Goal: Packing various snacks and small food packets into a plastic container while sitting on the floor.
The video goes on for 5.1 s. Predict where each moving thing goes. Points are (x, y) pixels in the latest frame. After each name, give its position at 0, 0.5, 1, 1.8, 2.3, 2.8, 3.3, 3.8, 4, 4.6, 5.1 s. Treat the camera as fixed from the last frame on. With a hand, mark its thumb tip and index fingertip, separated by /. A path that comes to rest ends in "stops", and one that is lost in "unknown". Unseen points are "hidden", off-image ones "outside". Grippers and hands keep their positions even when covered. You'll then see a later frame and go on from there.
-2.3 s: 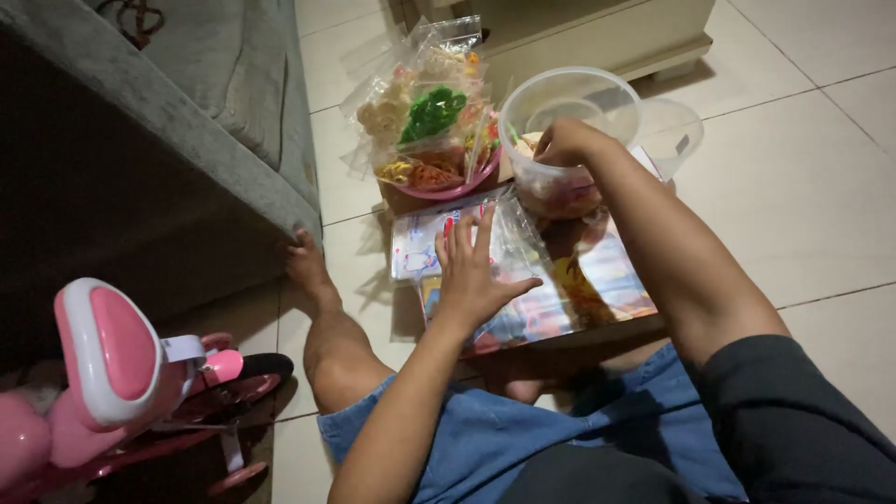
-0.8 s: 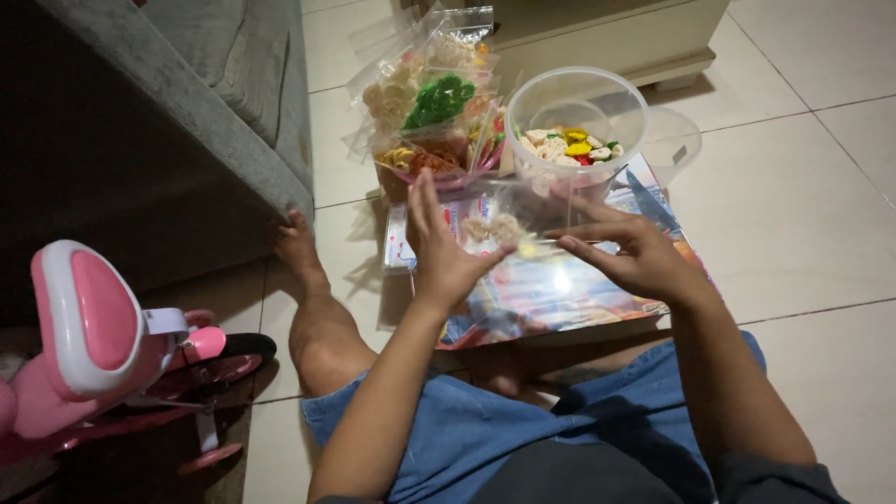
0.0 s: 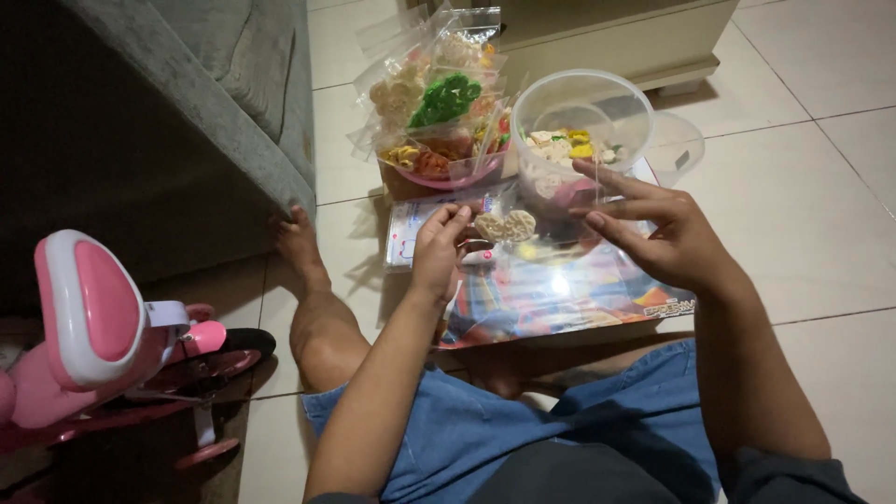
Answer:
clear zip bag: (529, 214) (512, 213) (525, 214) (525, 227) (526, 214) (515, 204) (504, 189) (506, 202) (516, 209) (527, 217) (528, 220)
round white lattice cracker: (519, 224) hidden hidden hidden (506, 233) (488, 231) (480, 220) (483, 227) (490, 232) (493, 242) (494, 244)
round white lattice cracker: hidden hidden hidden hidden (532, 229) (518, 217) (503, 201) (509, 210) (517, 218) (523, 230) (524, 233)
round white lattice cracker: hidden hidden hidden hidden hidden hidden hidden (601, 116) (597, 160) (622, 171) (614, 184)
left hand: (464, 211)/(472, 211) (527, 245)/(468, 169) (536, 261)/(480, 177) (543, 271)/(500, 185) (503, 217)/(413, 171) (467, 210)/(472, 191) (450, 200)/(455, 188) (454, 200)/(459, 192) (471, 206)/(475, 197) (480, 214)/(480, 208) (484, 218)/(485, 209)
right hand: (588, 225)/(579, 224) (555, 168)/(526, 182) (562, 159)/(565, 148) (561, 225)/(546, 225) (575, 238)/(564, 236) (617, 134)/(595, 137) (550, 164)/(556, 155) (609, 122)/(618, 104) (603, 167)/(612, 147) (638, 175)/(641, 160) (625, 188)/(631, 172)

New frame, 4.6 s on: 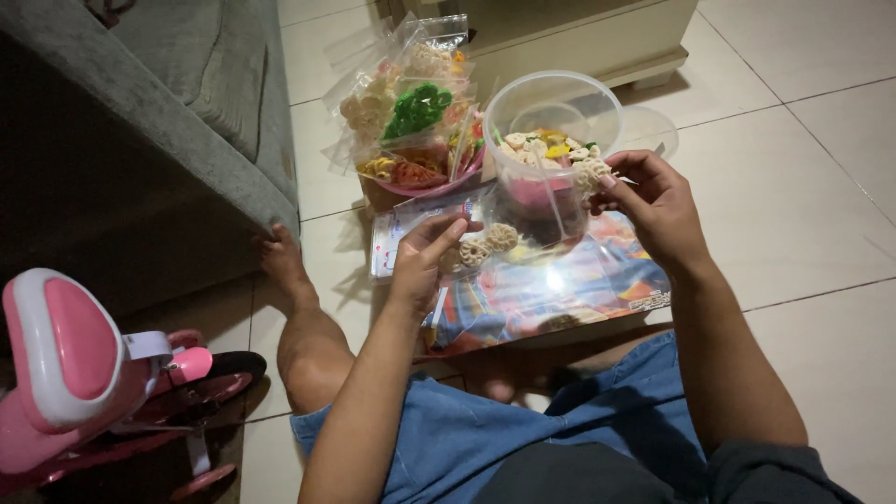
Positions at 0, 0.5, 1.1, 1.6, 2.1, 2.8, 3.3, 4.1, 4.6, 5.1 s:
clear zip bag: (504, 225) (505, 229) (508, 234) (507, 229) (503, 233) (506, 239) (482, 202) (464, 192) (491, 219) (507, 222)
round white lattice cracker: (473, 252) (474, 254) (479, 259) (474, 254) (474, 257) hidden hidden (446, 232) (465, 247) (471, 251)
round white lattice cracker: (501, 238) (502, 241) (507, 248) (503, 241) (502, 246) (513, 253) (493, 234) (467, 209) (489, 231) (498, 238)
round white lattice cracker: (592, 175) (584, 188) (585, 195) (573, 201) (559, 225) (546, 244) (499, 192) (491, 188) (518, 218) (528, 228)
round white lattice cracker: hidden hidden hidden hidden hidden hidden hidden (527, 147) (586, 163) (581, 181)
left hand: (458, 226)/(458, 219) (462, 229)/(463, 220) (473, 234)/(472, 225) (462, 226)/(465, 221) (452, 221)/(464, 227) (489, 265)/(486, 221) (423, 213)/(428, 194) (419, 210)/(423, 199) (444, 219)/(450, 212) (453, 226)/(459, 219)
right hand: (607, 179)/(609, 163) (596, 192)/(600, 176) (599, 199)/(598, 184) (585, 211)/(588, 189) (571, 243)/(572, 205) (563, 252)/(552, 220) (580, 148)/(575, 126) (531, 156)/(527, 146) (591, 169)/(599, 156) (583, 197)/(595, 181)

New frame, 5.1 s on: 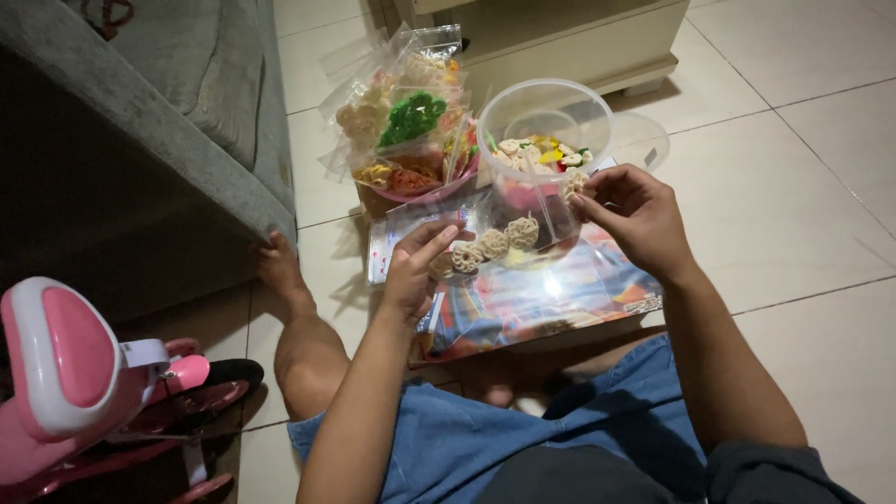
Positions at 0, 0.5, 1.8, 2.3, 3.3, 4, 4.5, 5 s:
clear zip bag: (501, 227) (501, 230) (496, 241) (511, 245) (513, 237) (505, 231) (492, 222) (466, 218)
round white lattice cracker: (466, 256) (466, 260) (473, 267) (488, 272) hidden hidden hidden hidden
round white lattice cracker: (522, 232) (521, 237) (530, 250) hidden hidden hidden hidden hidden
round white lattice cracker: (574, 186) (577, 189) (537, 228) (517, 243) hidden hidden hidden hidden
left hand: (447, 232)/(454, 225) (453, 235)/(456, 230) (456, 234)/(464, 233) (472, 240)/(489, 242) (446, 231)/(435, 216) (447, 233)/(473, 223) (436, 220)/(445, 219) (404, 211)/(420, 216)
right hand: (576, 201)/(587, 186) (573, 205)/(589, 188) (555, 228)/(547, 212) (546, 248)/(543, 227) (560, 215)/(564, 203) (557, 223)/(548, 201) (570, 175)/(542, 184) (533, 159)/(539, 152)

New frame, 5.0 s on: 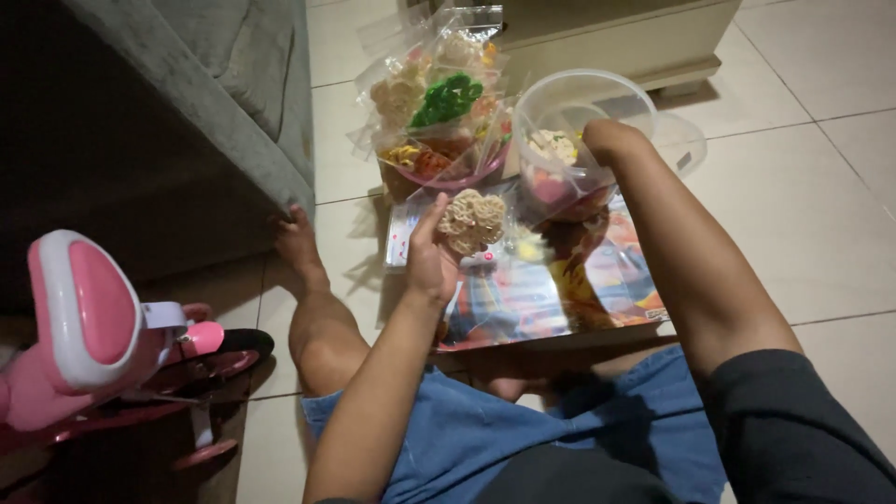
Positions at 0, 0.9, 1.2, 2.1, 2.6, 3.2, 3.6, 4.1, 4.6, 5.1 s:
clear zip bag: (501, 206) (516, 216) (527, 226) (530, 226) (531, 225) (513, 213) (501, 205) (503, 210) (517, 213) (525, 223)
round white lattice cracker: hidden (644, 154) (632, 189) (599, 230) (560, 243) (527, 221) (519, 214) (524, 219) (528, 224) (536, 236)
round white lattice cracker: hidden hidden hidden hidden hidden hidden hidden hidden (624, 164) (625, 193)
left hand: (437, 192)/(453, 199) (449, 200)/(460, 204) (460, 204)/(465, 211) (468, 207)/(475, 215) (466, 210)/(476, 215) (439, 199)/(450, 206) (431, 195)/(439, 201) (435, 199)/(445, 207) (439, 200)/(449, 205) (454, 204)/(460, 210)
right hand: (568, 151)/(574, 144) (648, 154)/(652, 140) (637, 193)/(644, 176) (624, 216)/(615, 211) (600, 235)/(603, 227) (640, 149)/(632, 151) (575, 154)/(569, 152) (568, 118)/(577, 113) (635, 172)/(642, 146) (623, 200)/(638, 178)

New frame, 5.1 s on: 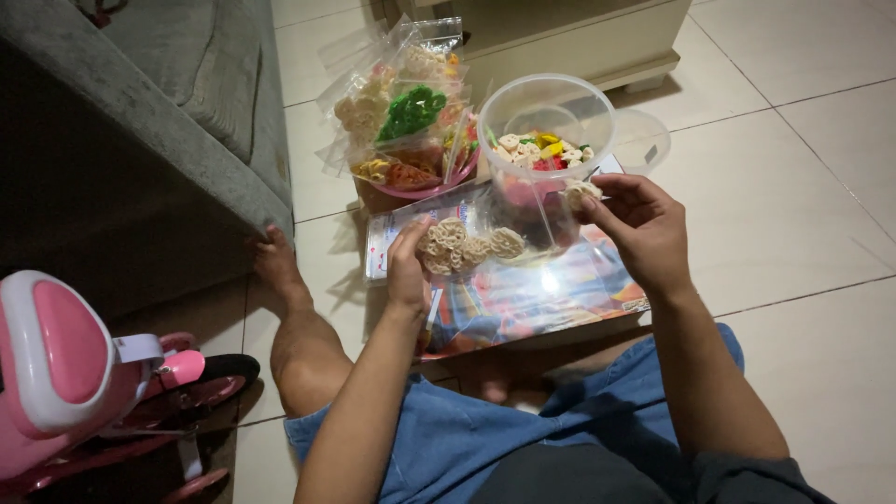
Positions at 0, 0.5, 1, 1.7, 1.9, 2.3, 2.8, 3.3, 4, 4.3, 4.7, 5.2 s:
clear zip bag: (494, 230) (492, 231) (491, 235) (491, 236) (492, 238) (497, 240) (512, 249) (508, 238) (438, 186) (450, 192) (467, 213) (497, 226)
round white lattice cracker: (582, 195) (586, 204) (569, 215) (539, 239) (533, 244) (542, 244) (541, 261) (536, 251) (461, 188) (472, 195) (489, 219) (512, 243)
round white lattice cracker: hidden hidden hidden hidden hidden hidden hidden hidden hidden hidden (570, 134) (590, 201)
left hand: (423, 217)/(430, 222) (420, 216)/(429, 222) (420, 216)/(432, 226) (433, 218)/(438, 225) (437, 221)/(444, 227) (441, 222)/(447, 231) (463, 238)/(477, 250) (462, 231)/(475, 245) (387, 201)/(390, 202) (396, 203)/(402, 204) (418, 212)/(416, 214) (445, 225)/(443, 225)
right hand: (581, 201)/(594, 179) (598, 204)/(598, 186) (578, 219)/(584, 197) (553, 254)/(557, 236) (553, 259)/(549, 246) (546, 252)/(544, 245) (560, 249)/(558, 227) (553, 229)/(548, 225) (514, 167)/(518, 160) (525, 169)/(527, 157) (571, 135)/(581, 112) (592, 201)/(602, 180)

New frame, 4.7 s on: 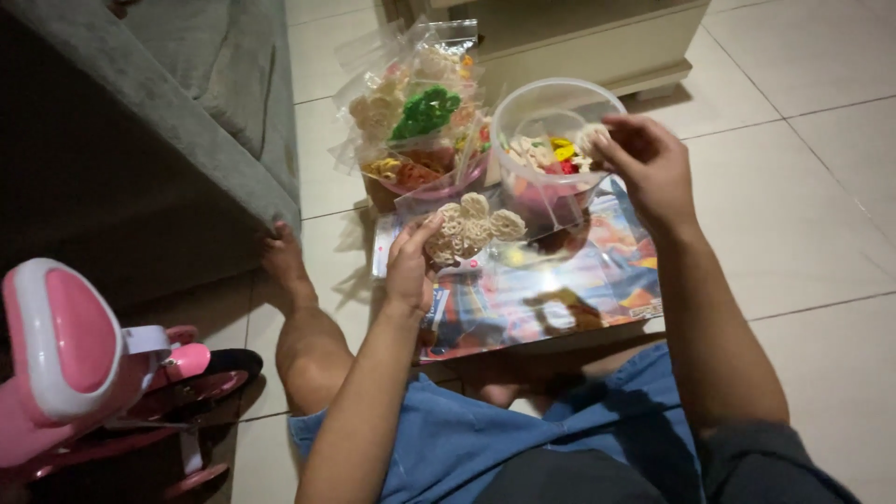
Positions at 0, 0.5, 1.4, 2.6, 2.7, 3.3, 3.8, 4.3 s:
clear zip bag: (484, 217) (514, 231) (514, 235) (518, 242) (517, 242) (523, 247) (516, 235) (458, 204)
round white lattice cracker: (507, 224) (529, 249) (529, 248) (534, 262) (534, 262) (543, 263) hidden hidden
round white lattice cracker: (594, 140) (614, 209) (605, 225) (587, 230) (585, 231) (560, 243) (541, 247) (486, 202)
left hand: (435, 215)/(432, 217) (462, 229)/(459, 229) (460, 226)/(458, 226) (467, 234)/(465, 231) (467, 234)/(464, 231) (468, 241)/(468, 247) (467, 227)/(466, 228) (404, 207)/(419, 208)
right hand: (595, 141)/(605, 118) (616, 209)/(627, 188) (619, 222)/(623, 211) (598, 228)/(611, 220) (595, 229)/(607, 224) (585, 251)/(588, 236) (602, 202)/(598, 188) (547, 166)/(543, 163)

